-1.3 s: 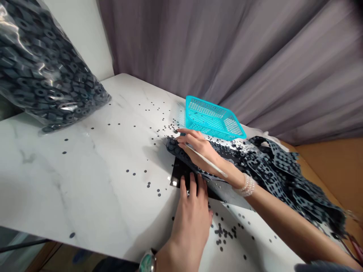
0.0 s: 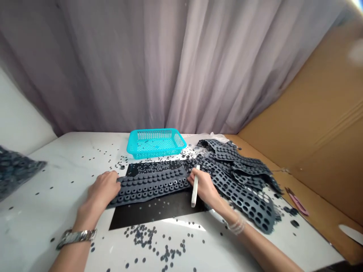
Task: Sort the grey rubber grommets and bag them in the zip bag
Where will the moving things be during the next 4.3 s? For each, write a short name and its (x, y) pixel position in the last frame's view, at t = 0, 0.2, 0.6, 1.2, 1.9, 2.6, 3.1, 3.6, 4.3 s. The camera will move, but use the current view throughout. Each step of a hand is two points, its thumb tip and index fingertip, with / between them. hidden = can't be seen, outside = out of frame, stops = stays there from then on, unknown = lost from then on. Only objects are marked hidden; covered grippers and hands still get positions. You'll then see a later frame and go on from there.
grey rubber grommet sheet: (153, 185) (164, 183) (162, 184) (157, 186) (159, 188) (155, 189) stops
long silver tweezers: (195, 187) (210, 179) (212, 184) (163, 219) (162, 226) (161, 216) (160, 216) (154, 227) (157, 204)
left hand: (123, 178)/(124, 178) (134, 174)/(135, 176) (134, 180)/(137, 177) (132, 198)/(139, 190) (135, 198)/(139, 190) (132, 202)/(139, 191) stops
right hand: (191, 177)/(196, 180) (205, 169)/(211, 175) (191, 172)/(189, 171) (144, 204)/(136, 207) (149, 201)/(141, 201) (141, 203)/(137, 206) (139, 206)/(135, 207) (138, 202)/(132, 206) (137, 198)/(134, 199)

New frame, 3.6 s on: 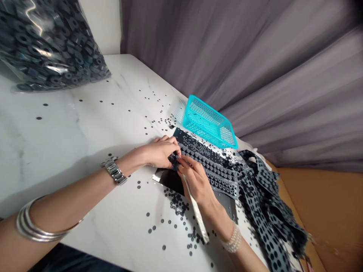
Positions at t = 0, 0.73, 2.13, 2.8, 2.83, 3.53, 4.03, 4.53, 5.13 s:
grey rubber grommet sheet: (205, 171) (205, 170) (179, 157) (179, 156) (179, 155) (177, 155) stops
long silver tweezers: (196, 208) (206, 190) (276, 195) (238, 199) (237, 199) (254, 196) (237, 201) (252, 197) (226, 198)
left hand: (172, 165)/(179, 158) (173, 165)/(178, 158) (154, 128)/(160, 128) (213, 191)/(214, 180) (212, 191)/(214, 179) (210, 193)/(211, 180) (211, 198)/(212, 183) stops
right hand: (183, 172)/(176, 171) (184, 168)/(180, 167) (251, 170)/(243, 173) (221, 181)/(218, 179) (221, 180)/(217, 179) (243, 177)/(240, 175) (221, 180)/(218, 180) (238, 177)/(235, 176) (217, 174)/(213, 173)

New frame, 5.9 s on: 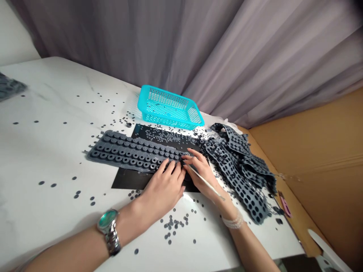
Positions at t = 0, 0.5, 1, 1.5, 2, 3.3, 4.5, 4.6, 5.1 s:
long silver tweezers: (206, 182) (219, 171) (207, 184) (215, 172) (202, 177) (212, 172) (211, 170) (207, 171) (206, 180)
left hand: (185, 184)/(185, 168) (185, 186)/(186, 169) (186, 186)/(184, 169) (186, 185)/(186, 169) (186, 186)/(185, 168) (186, 187)/(186, 170) (186, 187)/(187, 169) (186, 186)/(187, 169) (171, 180)/(173, 164)
right hand: (187, 165)/(184, 165) (205, 153)/(203, 152) (188, 166)/(185, 167) (200, 154)/(199, 153) (184, 162)/(181, 161) (199, 150)/(195, 148) (192, 153)/(189, 153) (189, 157)/(187, 155) (184, 164)/(182, 165)

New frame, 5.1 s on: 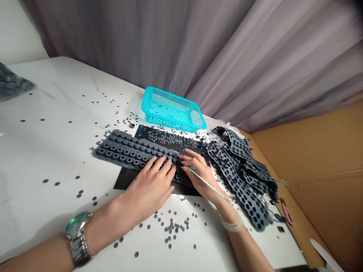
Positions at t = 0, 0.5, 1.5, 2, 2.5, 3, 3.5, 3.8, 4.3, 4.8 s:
long silver tweezers: (208, 184) (197, 190) (196, 184) (204, 174) (192, 175) (197, 172) (195, 171) (188, 173) (201, 174) (193, 183)
left hand: (173, 182)/(175, 167) (173, 185)/(175, 170) (173, 185)/(174, 172) (173, 186)/(175, 171) (174, 187)/(175, 171) (175, 190)/(174, 172) (176, 190)/(174, 173) (173, 193)/(173, 174) (173, 193)/(175, 174) (173, 194)/(174, 177)
right hand: (186, 167)/(184, 167) (180, 167)/(175, 168) (176, 165)/(173, 166) (185, 158)/(182, 156) (176, 158)/(173, 158) (176, 159)/(172, 160) (174, 159)/(170, 159) (172, 155)/(168, 157) (180, 159)/(177, 158) (172, 165)/(167, 165)

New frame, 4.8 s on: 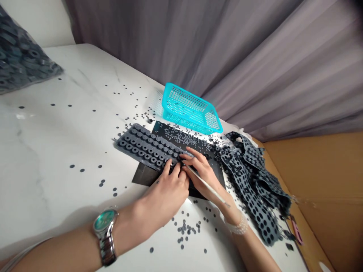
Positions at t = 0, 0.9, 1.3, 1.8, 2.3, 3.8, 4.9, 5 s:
long silver tweezers: (208, 187) (212, 186) (206, 192) (220, 170) (206, 176) (205, 157) (212, 169) (209, 177)
right hand: (186, 166)/(182, 165) (189, 168)/(186, 167) (188, 165)/(182, 165) (197, 155)/(194, 153) (184, 160)/(181, 159) (189, 140)/(186, 140) (191, 150)/(188, 148) (185, 159)/(181, 157)

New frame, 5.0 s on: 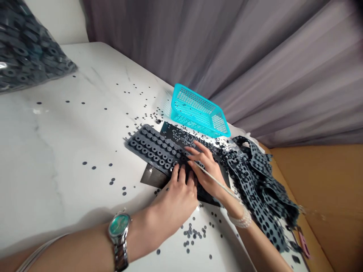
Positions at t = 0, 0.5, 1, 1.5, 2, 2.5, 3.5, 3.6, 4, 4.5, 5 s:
long silver tweezers: (217, 181) (207, 188) (220, 181) (221, 190) (223, 168) (213, 179) (207, 176) (206, 175) (210, 160) (217, 189) (208, 184)
left hand: (192, 194)/(193, 178) (191, 194)/(193, 179) (193, 198)/(194, 180) (200, 201)/(200, 185) (198, 200)/(202, 187) (200, 201)/(201, 186) (199, 202)/(201, 186) (200, 201)/(201, 185) (199, 200)/(202, 187) stops
right hand: (192, 162)/(188, 160) (187, 163)/(180, 162) (194, 163)/(190, 163) (195, 170)/(190, 169) (206, 146)/(203, 145) (190, 161)/(186, 161) (185, 159)/(181, 158) (184, 157)/(180, 157) (196, 141)/(192, 140) (191, 168)/(186, 168) (192, 155)/(186, 154)

